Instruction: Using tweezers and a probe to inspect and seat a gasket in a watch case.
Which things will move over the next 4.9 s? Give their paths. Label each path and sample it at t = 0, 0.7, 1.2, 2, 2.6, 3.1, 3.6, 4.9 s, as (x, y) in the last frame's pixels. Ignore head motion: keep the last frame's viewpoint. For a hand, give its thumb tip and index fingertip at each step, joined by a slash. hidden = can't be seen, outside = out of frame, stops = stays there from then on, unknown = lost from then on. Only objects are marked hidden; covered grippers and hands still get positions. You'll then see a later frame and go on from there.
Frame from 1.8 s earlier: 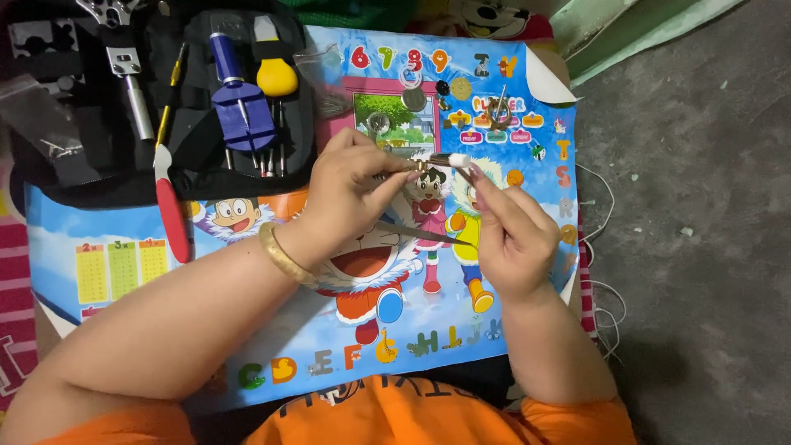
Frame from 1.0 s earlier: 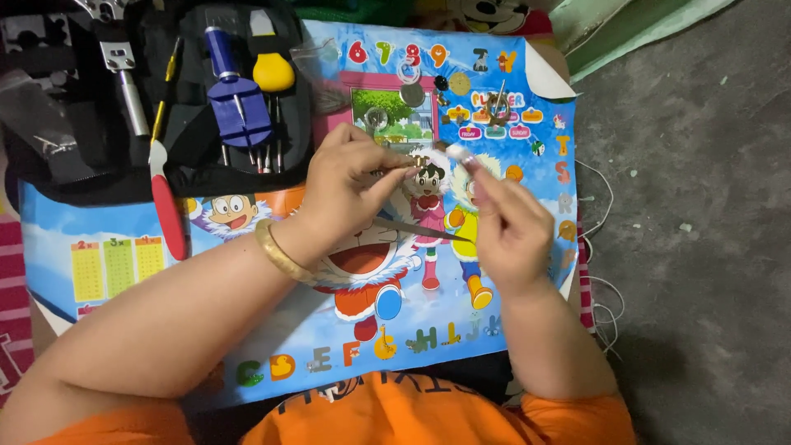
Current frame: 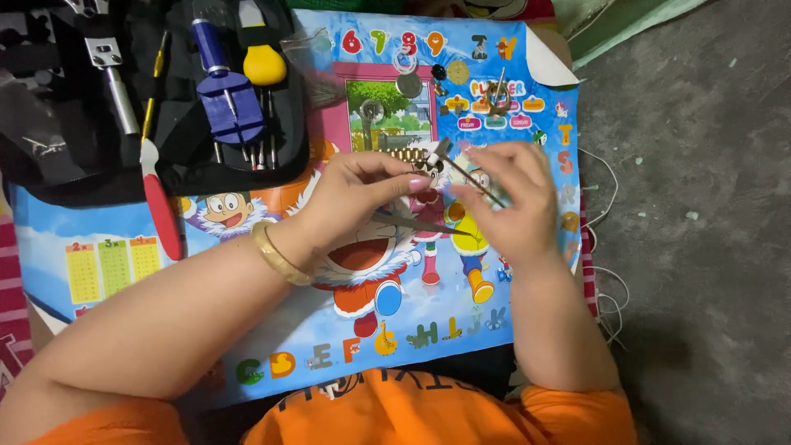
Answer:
short gold watch band section: (420, 173) (438, 202) (436, 201) (441, 206) (437, 201) stops
left hand: (431, 181)/(427, 178) (435, 204)/(435, 210) (434, 199)/(438, 208) (438, 205)/(437, 212) (430, 200)/(442, 206) (427, 199)/(441, 203) (427, 199)/(441, 205) (432, 203)/(444, 198)
right hand: (457, 182)/(465, 155) (430, 206)/(432, 194) (429, 207)/(434, 196) (425, 208)/(423, 190) (432, 205)/(432, 187) (438, 202)/(438, 183) stops

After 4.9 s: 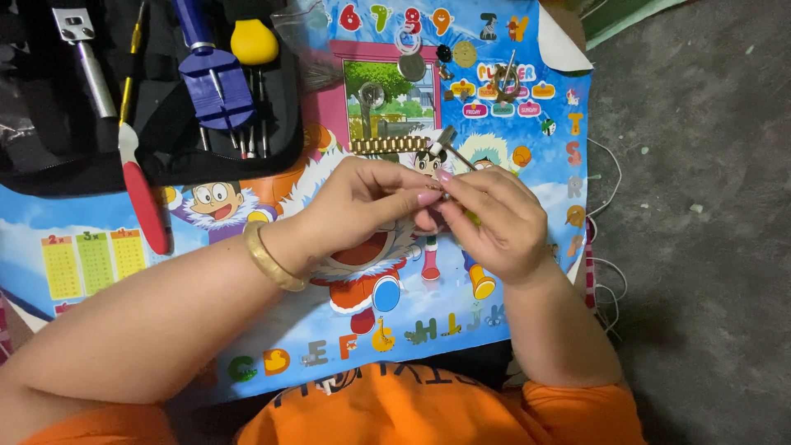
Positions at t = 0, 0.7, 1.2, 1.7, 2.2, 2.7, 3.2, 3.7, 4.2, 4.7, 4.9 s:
short gold watch band section: (442, 194) (435, 207) (434, 207) (435, 207) (435, 203) (429, 204) (429, 206) (432, 198) (431, 184) stops
left hand: (437, 197)/(450, 192) (435, 214)/(442, 201) (434, 212)/(442, 202) (433, 210)/(441, 201) (433, 205)/(439, 197) (430, 213)/(432, 205) (430, 212)/(435, 206) (433, 200)/(438, 198) (428, 182)/(438, 177) stops
right hand: (443, 194)/(441, 178) (442, 206)/(445, 200) (441, 206)/(445, 206) (446, 200)/(449, 202) (444, 201)/(455, 190) (440, 198)/(441, 201) (445, 206)/(442, 209) (454, 200)/(457, 213) (472, 180)/(463, 204) (478, 175)/(466, 203) (476, 175)/(467, 203)

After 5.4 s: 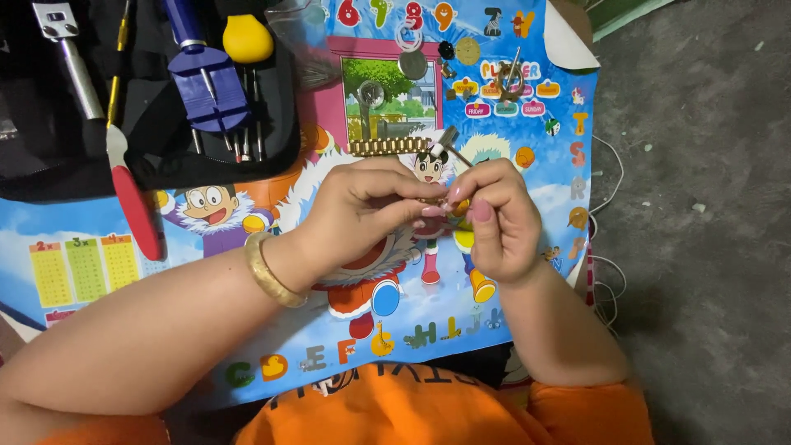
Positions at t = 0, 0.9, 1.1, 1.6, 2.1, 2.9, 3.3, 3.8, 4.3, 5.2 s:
short gold watch band section: (434, 201) (408, 164) (407, 166) (409, 162) (409, 162) (403, 160) (411, 166) (429, 202) (434, 210) (431, 210)
left hand: (433, 202)/(439, 187) (407, 167)/(416, 152) (406, 168)/(411, 152) (405, 166)/(413, 148) (414, 168)/(417, 151) (416, 170)/(411, 144) (420, 171)/(416, 154) (441, 203)/(444, 199) (434, 207)/(433, 208) (428, 206)/(427, 209)
right hand: (480, 193)/(474, 219) (459, 196)/(447, 217) (450, 203)/(440, 221) (456, 201)/(447, 222) (456, 206)/(445, 225) (457, 208)/(449, 228) (468, 205)/(461, 226) (478, 198)/(473, 221) (450, 206)/(456, 226) (440, 211)/(448, 226)

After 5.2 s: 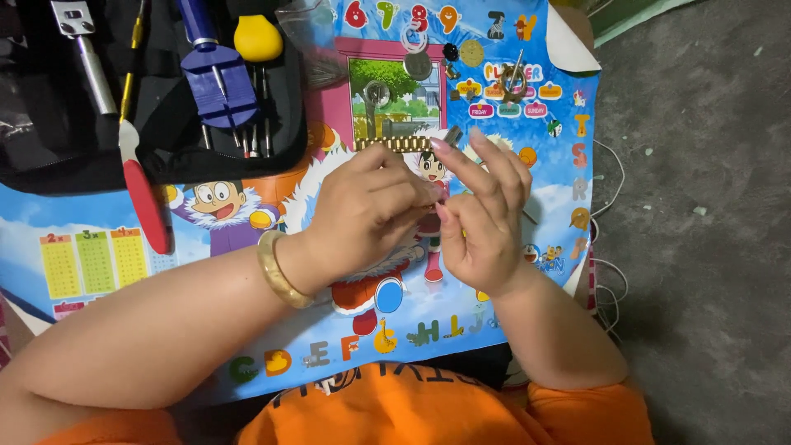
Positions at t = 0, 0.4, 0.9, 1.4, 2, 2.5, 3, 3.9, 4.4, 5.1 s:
small watchmaker's hammer: (452, 138) (452, 138) (452, 138) (452, 138) (452, 138) (452, 138) (452, 138) (459, 141) (432, 157) (443, 153)
short gold watch band section: (433, 205) (431, 204) (427, 189) (426, 195) (421, 199) (425, 194) (411, 160) (411, 163) (407, 162) (407, 157)
left hand: (430, 202)/(429, 204) (424, 193)/(425, 199) (446, 204)/(445, 190) (454, 215)/(451, 199) (443, 216)/(440, 199) (450, 214)/(447, 196) (419, 167)/(414, 150) (419, 169)/(415, 157) (410, 167)/(410, 155) (411, 162)/(411, 149)
right hand: (442, 206)/(450, 221) (441, 203)/(447, 219) (420, 212)/(439, 168) (433, 200)/(431, 192) (435, 201)/(422, 197) (431, 199)/(432, 183) (429, 236)/(421, 208) (486, 175)/(479, 155) (468, 181)/(455, 160) (469, 178)/(458, 154)

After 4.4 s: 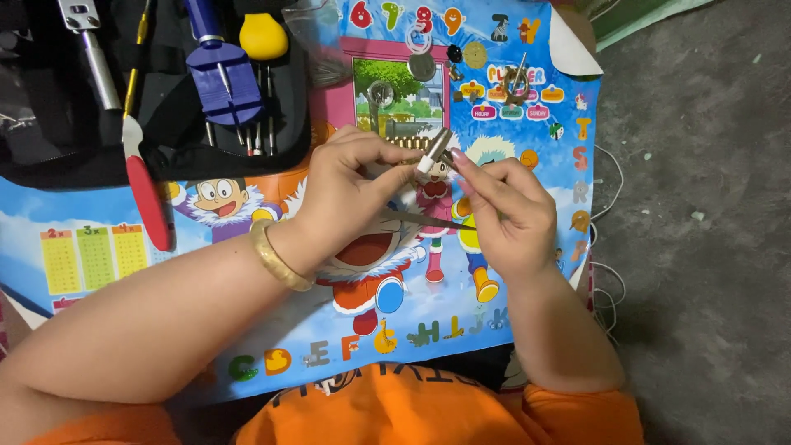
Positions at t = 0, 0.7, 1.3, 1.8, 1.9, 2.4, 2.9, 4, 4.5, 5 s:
small watchmaker's hammer: (440, 156) (451, 151) (457, 158) (446, 149) (423, 156) (413, 161) (443, 153) (454, 166) (457, 169) (447, 167)
short gold watch band section: (412, 162) (412, 157) (411, 155) (410, 154) (406, 153) (400, 151) (410, 156) (416, 163) (410, 157) (408, 154)
left hand: (414, 166)/(414, 155) (416, 161)/(416, 149) (412, 160)/(413, 147) (411, 157)/(412, 144) (406, 154)/(407, 146) (403, 155)/(407, 142) (412, 160)/(412, 148) (428, 172)/(426, 161) (408, 159)/(414, 145) (409, 155)/(411, 146)
right hand: (472, 182)/(460, 160) (474, 178)/(463, 155) (480, 188)/(472, 164) (470, 180)/(461, 158) (454, 186)/(438, 168) (449, 192)/(430, 175) (468, 183)/(458, 163) (473, 184)/(465, 172) (483, 192)/(471, 177) (471, 194)/(456, 187)

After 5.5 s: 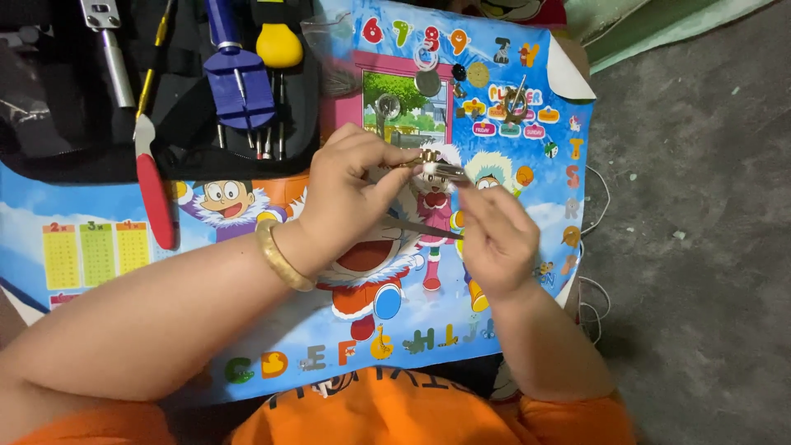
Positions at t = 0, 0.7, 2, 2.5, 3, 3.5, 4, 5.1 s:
small watchmaker's hammer: (447, 173) (466, 152) (466, 159) (466, 159) (466, 159) (466, 159) (466, 159) hidden
short gold watch band section: (412, 162) (419, 160) (440, 193) (435, 165) (423, 157) (424, 156) (426, 157) (433, 167)
small gold watch link: hidden hidden (453, 199) (474, 193) (470, 188) (436, 166) (441, 169) hidden
left hand: (411, 168)/(415, 156) (438, 173)/(433, 162) (437, 192)/(453, 189) (434, 172)/(454, 174) (421, 156)/(438, 158) (415, 150)/(430, 156) (423, 161)/(436, 168) (423, 170)/(438, 179)
right hand: (470, 204)/(457, 196) (490, 177)/(481, 158) (451, 203)/(460, 197) (469, 191)/(480, 194) (464, 183)/(467, 185) (441, 170)/(446, 143) (441, 173)/(448, 164) (435, 176)/(441, 176)

